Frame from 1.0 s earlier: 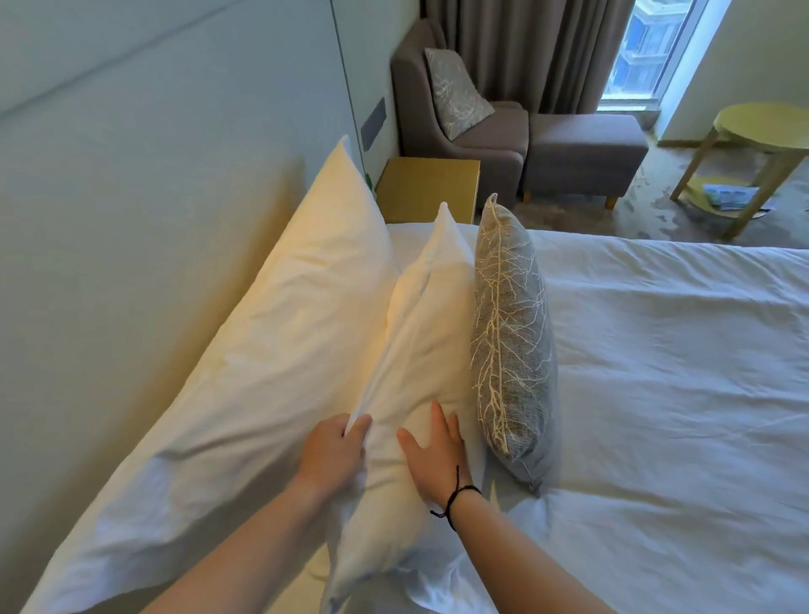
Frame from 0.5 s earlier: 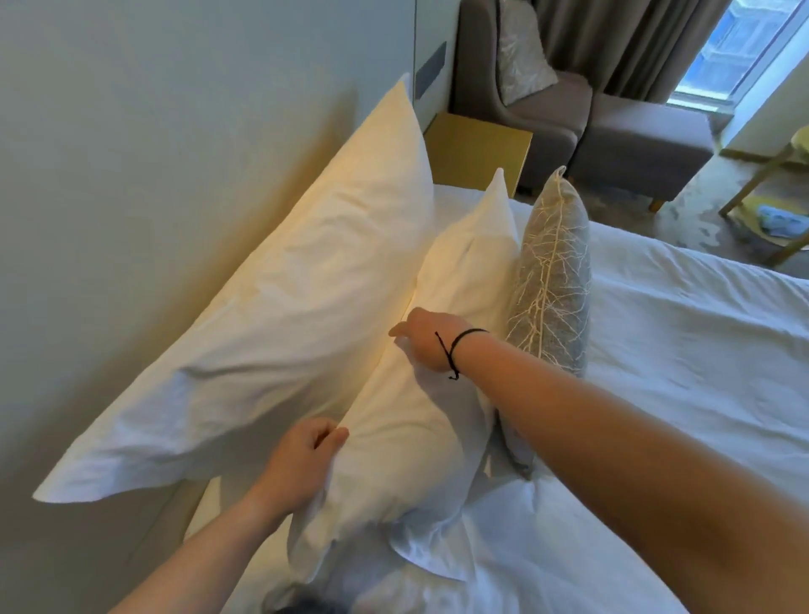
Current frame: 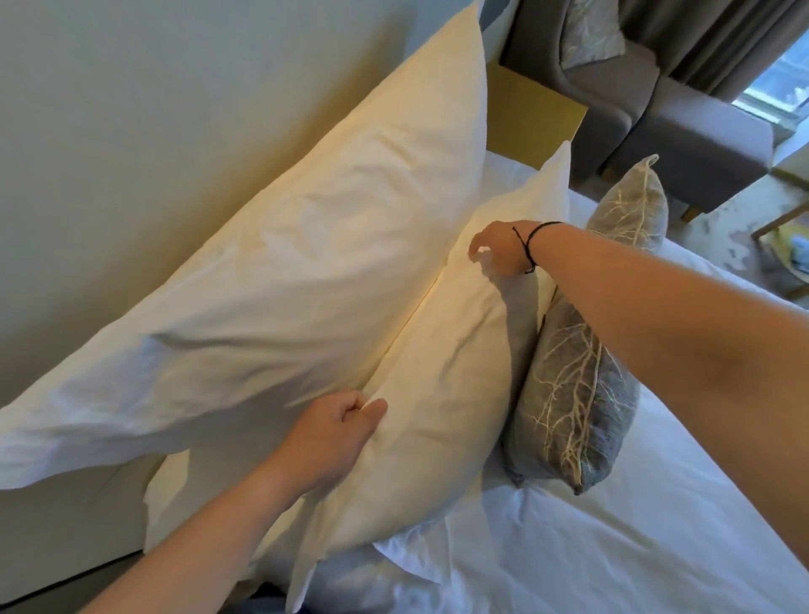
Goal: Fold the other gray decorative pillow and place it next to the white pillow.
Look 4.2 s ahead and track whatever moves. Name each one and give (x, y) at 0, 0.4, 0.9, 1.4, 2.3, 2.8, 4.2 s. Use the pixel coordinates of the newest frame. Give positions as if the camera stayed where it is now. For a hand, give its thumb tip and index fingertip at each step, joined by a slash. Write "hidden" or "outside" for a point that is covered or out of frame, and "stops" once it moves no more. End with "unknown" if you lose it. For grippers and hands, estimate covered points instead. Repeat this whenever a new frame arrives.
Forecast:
smaller white pillow: (445, 367) (460, 347) (447, 339) (437, 365) (463, 353) (471, 342) (475, 353)
gray branch-patterned decorative pillow: (589, 339) (589, 339) (589, 339) (589, 339) (582, 337) (590, 351) (630, 348)
left hand: (382, 400)/(365, 431) (418, 344)/(397, 368) (379, 333)/(367, 360) (327, 445)/(290, 471) (431, 326)/(427, 314) (506, 240)/(487, 224) (475, 343)/(478, 291)
right hand: (486, 265)/(472, 255) (521, 221)/(534, 219) (484, 197)/(497, 206) (501, 213)/(496, 207) (565, 302)/(608, 247) (585, 331)/(650, 278) (675, 347)/(691, 359)

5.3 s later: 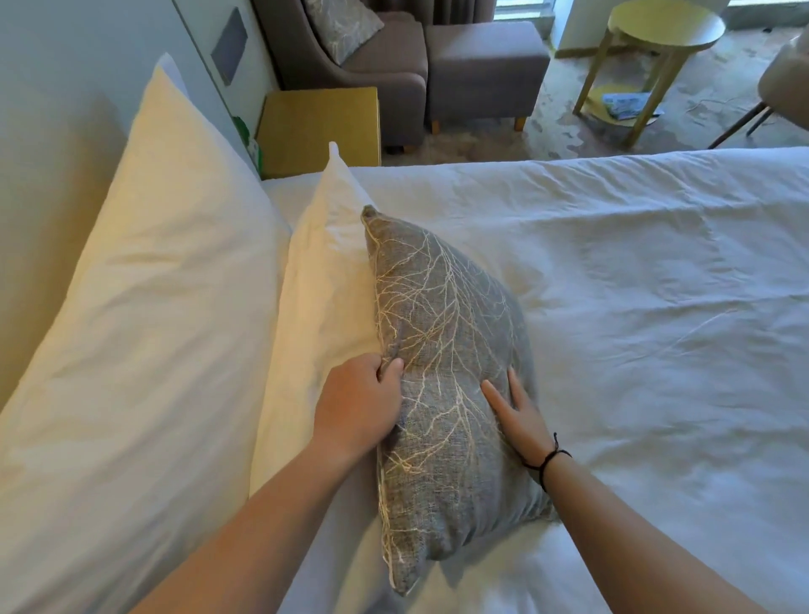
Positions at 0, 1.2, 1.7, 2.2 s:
smaller white pillow: (331, 354) (297, 400) (276, 449) (267, 473)
gray branch-patterned decorative pillow: (449, 386) (404, 339) (401, 342) (400, 365)
left hand: (398, 356)/(376, 390) (296, 587)/(253, 536) outside outside
right hand: (481, 380)/(506, 364) (314, 457)/(372, 357) (324, 462)/(357, 365) (306, 472)/(349, 371)

